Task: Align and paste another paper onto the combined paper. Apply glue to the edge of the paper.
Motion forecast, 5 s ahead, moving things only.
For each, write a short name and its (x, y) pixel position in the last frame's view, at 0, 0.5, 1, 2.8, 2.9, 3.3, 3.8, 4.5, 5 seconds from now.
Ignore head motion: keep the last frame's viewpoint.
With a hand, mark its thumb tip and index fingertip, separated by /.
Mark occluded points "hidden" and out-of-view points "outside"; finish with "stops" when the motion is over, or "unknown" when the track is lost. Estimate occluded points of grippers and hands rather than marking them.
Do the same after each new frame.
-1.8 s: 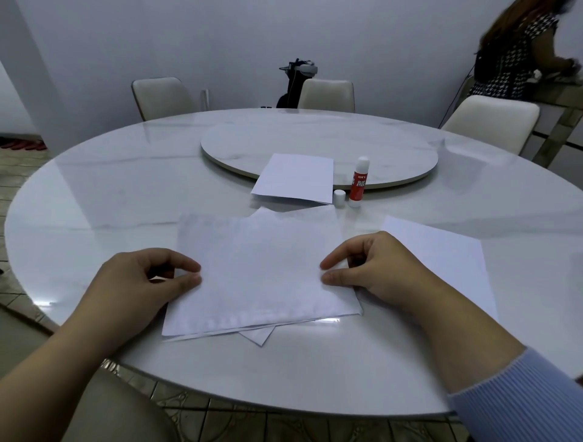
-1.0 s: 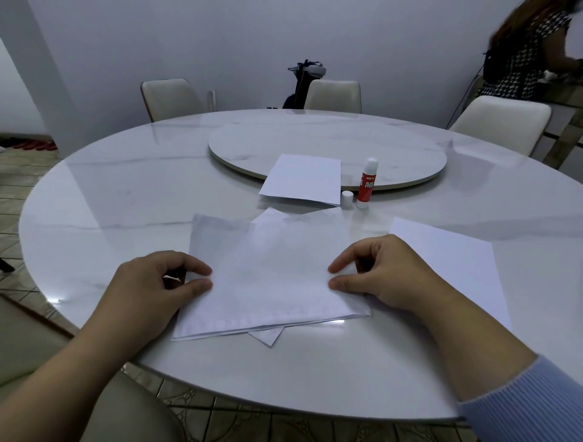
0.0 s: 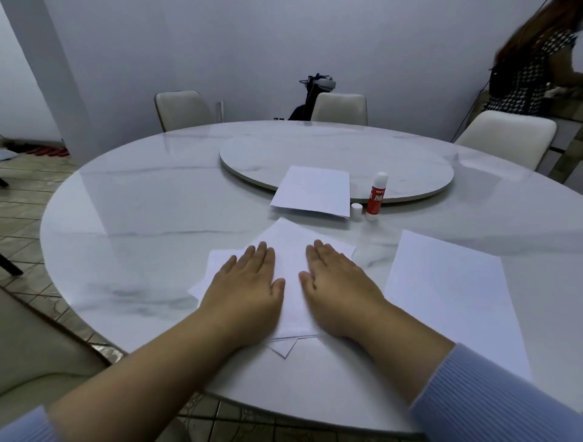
white glued paper sheets: (281, 292) (282, 294) (278, 294) hidden (309, 187) stops
white paper sheet: (284, 233) (284, 233) (284, 233) (284, 233) (284, 233) (286, 280) (285, 284) (273, 294) (273, 294)
red and white glue stick: (376, 196) (376, 196) (376, 196) (376, 196) (376, 196) (377, 190) (396, 157) (339, 219) (339, 230)
left hand: (280, 271)/(271, 237) (271, 274)/(243, 238) (269, 275)/(225, 236) (216, 240)/(206, 227) (218, 239)/(208, 226) (286, 291)/(268, 235) (287, 310)/(279, 252) (322, 273)/(309, 234) (321, 273)/(309, 234)
right hand: (303, 268)/(309, 239) (303, 267)/(314, 239) (302, 268)/(327, 238) unknown

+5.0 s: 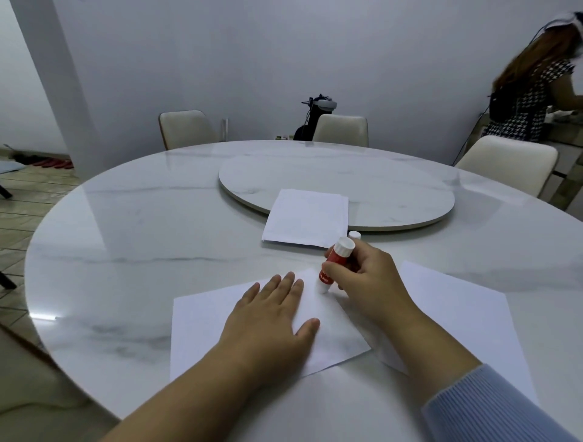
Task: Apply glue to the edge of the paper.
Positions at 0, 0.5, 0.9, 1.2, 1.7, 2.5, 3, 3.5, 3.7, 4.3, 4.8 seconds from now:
white paper sheet: (264, 328) (262, 331) (262, 340) (263, 339) (277, 344) (277, 346) (250, 346) (259, 338) (260, 338) (258, 342) (263, 349)
red and white glue stick: (334, 264) (365, 286) (403, 239) (354, 249) (310, 262) (346, 319) (389, 255) (351, 267) (340, 276) (389, 268) (346, 258)
left hand: (315, 311)/(304, 266) (314, 313)/(303, 269) (280, 299)/(261, 262) (287, 296)/(266, 255) (294, 301)/(287, 263) (296, 300)/(286, 263) (282, 294)/(276, 257) (317, 329)/(314, 282) (317, 327)/(314, 281) (306, 347)/(325, 299) (296, 309)/(285, 265)
right hand: (327, 264)/(327, 263) (357, 286)/(351, 283) (404, 226)/(404, 227) (357, 241)/(350, 238) (306, 265)/(302, 253) (339, 317)/(332, 319) (393, 244)/(383, 248) (348, 264)/(343, 263) (337, 277)/(330, 273) (389, 253)/(379, 263) (344, 254)/(340, 250)

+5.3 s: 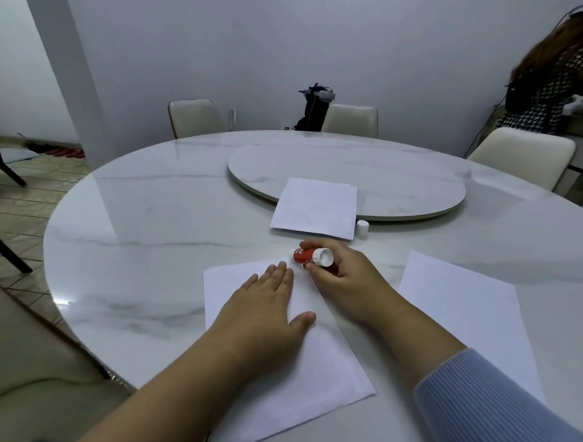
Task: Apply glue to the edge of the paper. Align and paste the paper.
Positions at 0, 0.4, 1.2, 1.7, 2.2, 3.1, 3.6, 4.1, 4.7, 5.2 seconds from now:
white paper sheet: (278, 339) (279, 340) (257, 329) (261, 331) (261, 328) (282, 328) (296, 366) stops
white paper sheet: (466, 319) (466, 319) (466, 319) (466, 319) (466, 319) (466, 319) (487, 337) hidden (307, 273) (300, 298)
red and white glue stick: (312, 256) (338, 277) (369, 239) (338, 262) (368, 303) (382, 218) stops
left hand: (312, 303)/(294, 255) (309, 303)/(295, 258) (309, 330)/(316, 281) (314, 317)/(315, 272) (314, 317)/(314, 271) (335, 321)/(341, 276) (346, 291)/(349, 251) (366, 271)/(330, 178) (245, 275)/(255, 268) (240, 298)/(249, 283)
right hand: (306, 260)/(300, 243) (337, 278)/(327, 280) (373, 239)/(359, 232) (332, 264)/(328, 260) (363, 294)/(349, 302) (368, 231)/(384, 216) (479, 321)/(481, 271) (529, 231)/(473, 214) (371, 311)/(361, 277) (356, 320)/(359, 309)

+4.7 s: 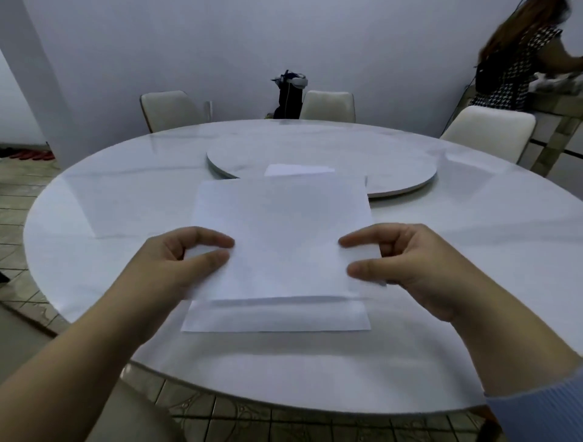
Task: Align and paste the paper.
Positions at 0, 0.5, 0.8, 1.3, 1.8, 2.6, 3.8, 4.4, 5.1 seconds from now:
white glued paper sheets: (299, 170) (299, 170) (299, 170) (299, 170) (299, 170) (299, 170) (299, 170) (291, 184) (242, 141)
white paper sheet: (284, 237) (282, 264) (282, 269) (278, 278) (278, 281) stops
left hand: (230, 251)/(238, 242) (227, 273)/(234, 259) (221, 273)/(223, 263) (220, 276)/(222, 267) (219, 284)/(222, 278) (209, 268)/(212, 258) (237, 264)/(231, 231) (236, 261)/(227, 225) (149, 207)/(206, 222)
right hand: (348, 273)/(337, 243) (336, 284)/(338, 274) (335, 289)/(342, 281) (332, 297)/(340, 288) (332, 301)/(340, 292) (339, 268)/(355, 256) (327, 278)/(344, 246) (296, 209)/(301, 183) (332, 163)/(297, 142)

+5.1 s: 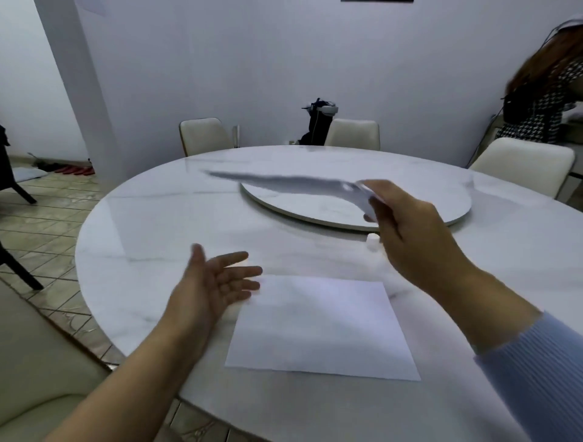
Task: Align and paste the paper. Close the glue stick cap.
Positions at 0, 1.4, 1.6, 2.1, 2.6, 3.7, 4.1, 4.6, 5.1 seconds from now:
white glued paper sheets: (296, 183) (328, 320) (327, 321) (327, 321) (338, 320) stops
red and white glue stick: (394, 231) (394, 231) (394, 231) (394, 231) (394, 231) (330, 241) (333, 240) (332, 244) (334, 245)
left hand: (200, 238)/(249, 254) (249, 302)/(240, 309) (245, 300)/(239, 297) (236, 291)/(237, 304) (245, 268)/(242, 271) (332, 223)/(337, 224) (330, 226)/(333, 222) (334, 230)/(335, 228) (336, 232)/(337, 230)
right hand: (379, 205)/(348, 184) (383, 313)/(383, 290) (382, 316)/(382, 290) (398, 290)/(396, 286) (410, 248)/(418, 245) (334, 268)/(342, 251) (332, 266)/(343, 258) (336, 264)/(343, 243) (332, 272)/(337, 247)

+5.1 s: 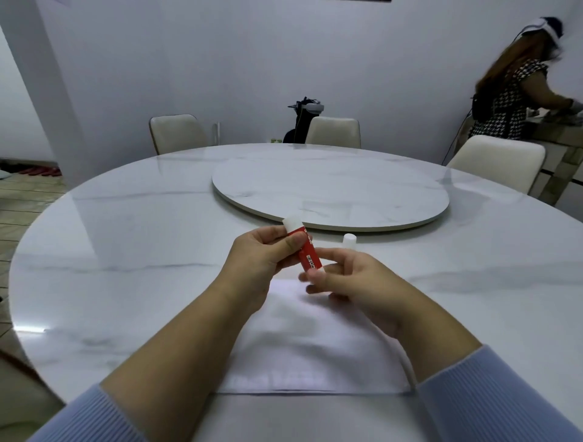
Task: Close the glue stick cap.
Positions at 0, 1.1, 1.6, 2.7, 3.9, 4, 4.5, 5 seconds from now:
red and white glue stick: (305, 249) (306, 254) (311, 253) (304, 246) (318, 255) stops
small white glue cap: (349, 241) (349, 241) hidden (350, 241) (322, 222) (323, 221) (321, 222) (319, 223)
left hand: (304, 235)/(307, 232) (310, 237)/(309, 236) (312, 239)/(308, 234) (298, 227)/(310, 226) (314, 239)/(331, 243) stops
right hand: (301, 280)/(309, 250) (306, 282)/(318, 243) (297, 286)/(320, 239) (351, 241)/(345, 219) (326, 221)/(320, 208) (326, 223)/(321, 210) (319, 226)/(316, 211) (323, 226)/(310, 210)

